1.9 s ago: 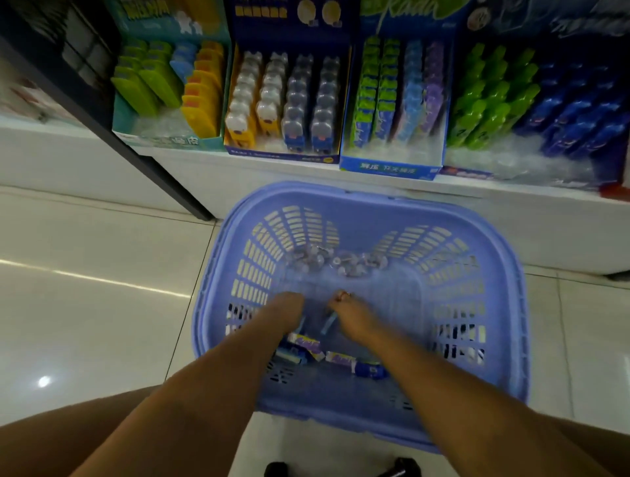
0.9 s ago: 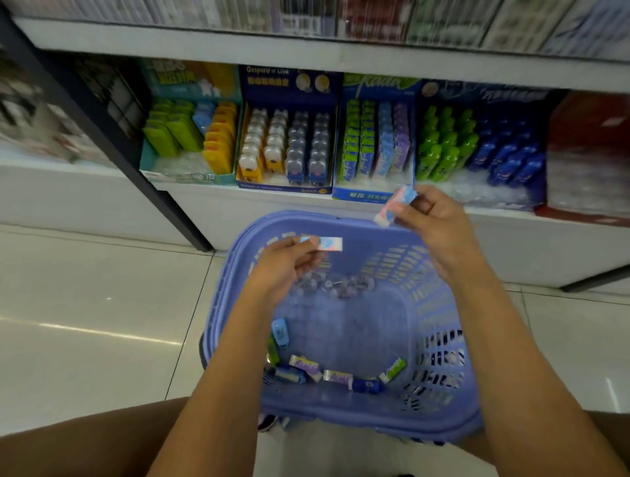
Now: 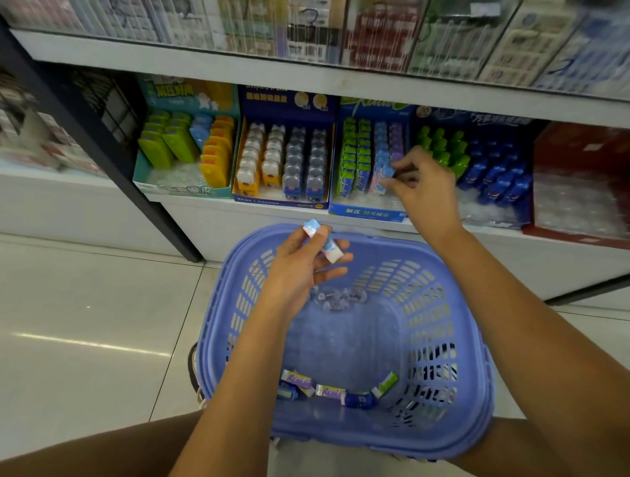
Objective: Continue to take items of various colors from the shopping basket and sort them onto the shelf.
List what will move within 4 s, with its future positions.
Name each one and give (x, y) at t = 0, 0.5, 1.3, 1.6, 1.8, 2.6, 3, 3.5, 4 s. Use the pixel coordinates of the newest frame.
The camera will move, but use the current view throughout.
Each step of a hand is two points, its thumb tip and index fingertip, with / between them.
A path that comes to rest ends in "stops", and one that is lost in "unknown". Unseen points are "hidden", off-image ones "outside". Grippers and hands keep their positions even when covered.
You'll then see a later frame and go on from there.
blue and pink eraser: (323, 241) (344, 234) (375, 194) (380, 197) stops
green eraser: (385, 385) (385, 385) (385, 385) (385, 385) (385, 385) (363, 311) (405, 247) (378, 178) (362, 183)
purple eraser: (296, 379) (296, 379) (296, 379) (296, 379) (296, 379) (309, 361) (356, 272) (315, 238) (318, 236)
left hand: (324, 228)/(334, 229) (349, 247)/(346, 234) (357, 236)/(360, 193) (340, 248)/(342, 242) (307, 332)/(315, 324) (309, 361)/(301, 358) (360, 265)/(370, 270) (319, 227)/(332, 232) (321, 234)/(334, 230)
right hand: (382, 180)/(395, 173) (373, 182)/(382, 166) (383, 195)/(387, 186) (368, 220)/(375, 214) (375, 346)/(371, 335) (367, 314)/(360, 309) (415, 247)/(405, 242) (381, 182)/(383, 166) (362, 179)/(366, 175)

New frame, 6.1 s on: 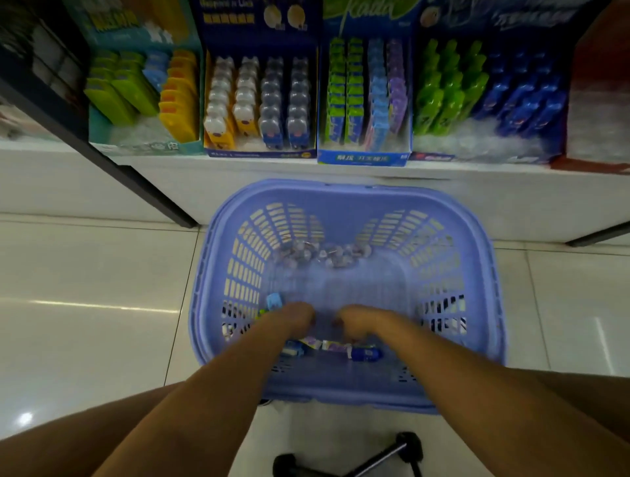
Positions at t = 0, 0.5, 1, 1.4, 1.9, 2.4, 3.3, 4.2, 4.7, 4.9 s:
purple eraser: (310, 342) (310, 341) (340, 245) (323, 194) (337, 203) (374, 168) (402, 140) (397, 136) stops
purple eraser: (336, 346) (344, 331) (380, 233) (430, 122) (398, 124) (400, 119) stops
green eraser: hidden (364, 343) (364, 343) (364, 343) (364, 343) (364, 343) (364, 343) (342, 292) (355, 231) (346, 179)
light blue eraser case: (275, 301) (275, 301) (275, 301) (275, 301) (275, 301) (275, 301) (275, 301) (285, 312) (298, 228) (264, 210)
left hand: (303, 327)/(307, 323) (316, 336)/(309, 321) (346, 249)/(346, 245) (326, 182)/(337, 186) (346, 194)/(355, 192) (382, 184)/(385, 180) (349, 184)/(348, 183) (286, 314)/(279, 290) (306, 217)/(320, 222) (261, 187)/(281, 194)
right hand: (347, 336)/(342, 330) (343, 336)/(350, 336) (379, 236)/(368, 229) (442, 116)/(441, 100) (399, 122)/(396, 107) (374, 165)/(376, 148) (389, 151)/(402, 145) (343, 301)/(352, 303) (366, 233)/(365, 220) (361, 176)/(366, 160)

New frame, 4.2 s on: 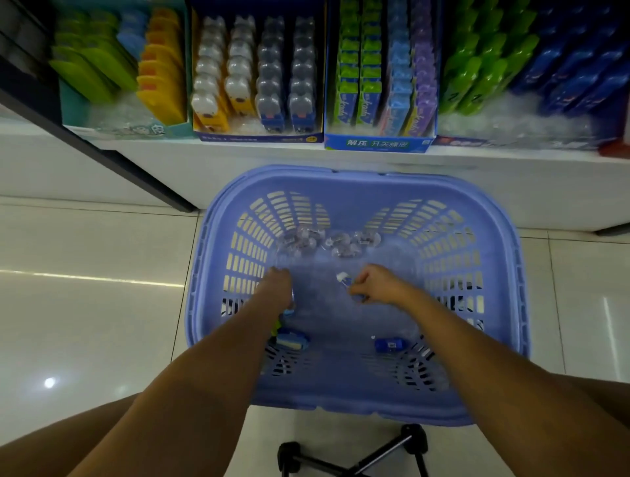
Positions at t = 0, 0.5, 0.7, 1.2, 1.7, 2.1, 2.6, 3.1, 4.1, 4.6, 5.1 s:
green eraser: (349, 284) (366, 227) (358, 172) (366, 106) (372, 107) (366, 105) (368, 114) stops
light blue eraser case: (289, 301) (302, 222) (262, 205) (227, 188) (260, 184) (241, 171) (111, 36) (146, 64) (137, 60) stops
light blue eraser case: (291, 340) (291, 340) (291, 340) (291, 340) (291, 340) (291, 340) (291, 340) (291, 340) (291, 340) (291, 340) (308, 345)
left hand: (290, 304)/(283, 279) (311, 210)/(326, 216) (259, 178)/(281, 188) (191, 155)/(247, 164) (236, 156)/(276, 160) (224, 162)/(253, 146) (155, 122)/(128, 95) (174, 135)/(167, 113) (134, 127)/(132, 110) (267, 287)/(267, 280) (264, 332)/(266, 318)
right hand: (350, 293)/(360, 296) (378, 228)/(378, 214) (376, 168)/(383, 149) (361, 93)/(362, 72) (370, 103)/(373, 81) (332, 109)/(353, 81) (107, 34)/outside (135, 22)/(140, 33) (121, 39)/(126, 1) (305, 325)/(307, 318) (310, 351)/(314, 342)

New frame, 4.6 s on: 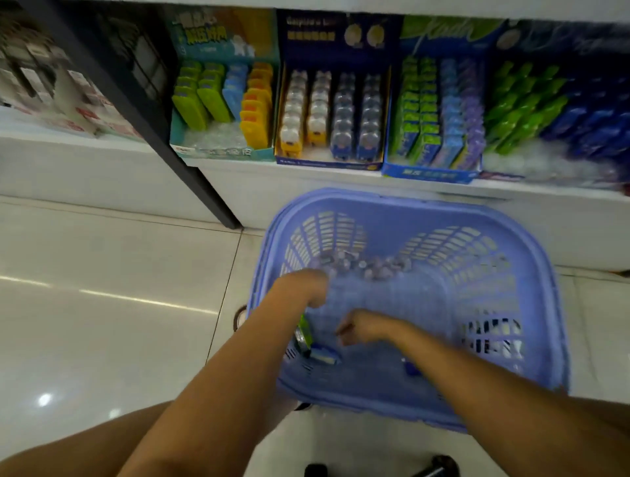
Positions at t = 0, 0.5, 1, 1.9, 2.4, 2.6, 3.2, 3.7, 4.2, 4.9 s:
light blue eraser case: (324, 355) (343, 361) (379, 276) (209, 103) (233, 111) stops
lime green eraser case: (304, 332) (313, 351) (341, 259) (171, 170) (191, 184) (190, 183) (191, 182) (197, 156) (213, 111) (214, 112)
left hand: (313, 298)/(311, 293) (302, 344)/(302, 333) (340, 269)/(342, 270) (164, 168)/(181, 164) (183, 181)/(199, 180) (182, 180)/(197, 178) (185, 178)/(197, 176) (192, 170)/(188, 151) (222, 155)/(214, 134) (231, 158)/(220, 133)
right hand: (342, 341)/(342, 335) (346, 366)/(348, 360) (372, 284)/(368, 273) (207, 101)/(198, 78) (227, 100)/(230, 87) (228, 92)/(240, 89) (241, 100)/(242, 106) (170, 108)/(175, 110) (207, 108)/(205, 87) (209, 104)/(212, 91)

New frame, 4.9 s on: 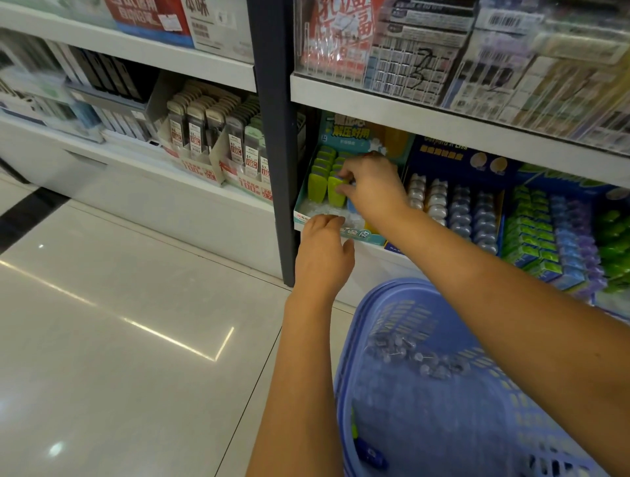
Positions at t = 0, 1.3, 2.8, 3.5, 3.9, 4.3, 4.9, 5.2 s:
small green bottle: (354, 428) (360, 430) (489, 334) (576, 354) (590, 355) (608, 345) outside outside
small dark blue bottle: (371, 454) (369, 449) (530, 333) outside outside outside outside outside
left hand: (347, 235)/(339, 210) (372, 408)/(361, 401) (519, 336)/(516, 341) (557, 329)/(605, 354) (583, 347)/(601, 348) (604, 363)/(600, 331) outside outside
right hand: (337, 184)/(341, 174) (381, 456)/(378, 443) (538, 327)/(530, 316) outside outside outside outside outside

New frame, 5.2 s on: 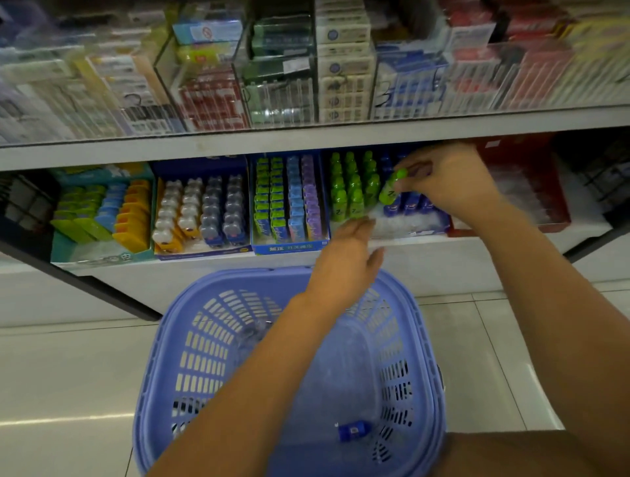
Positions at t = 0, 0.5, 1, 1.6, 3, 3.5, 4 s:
small green bottle: (392, 188) (375, 200) stops
small dark blue bottle: (354, 430) (354, 430) (354, 430) (358, 431) (398, 206) (398, 212) (404, 213)
left hand: (382, 244)/(370, 211) (374, 259)/(368, 220) (306, 340)/(306, 339) (288, 442)/(284, 446) (371, 263)/(369, 222) (370, 262)/(369, 224) (269, 333)/(273, 328)
right hand: (391, 187)/(395, 169) (374, 205)/(369, 185) (331, 337)/(338, 327) (352, 440)/(360, 426) (403, 210)/(400, 195) (399, 217)/(398, 198) (315, 332)/(319, 322)

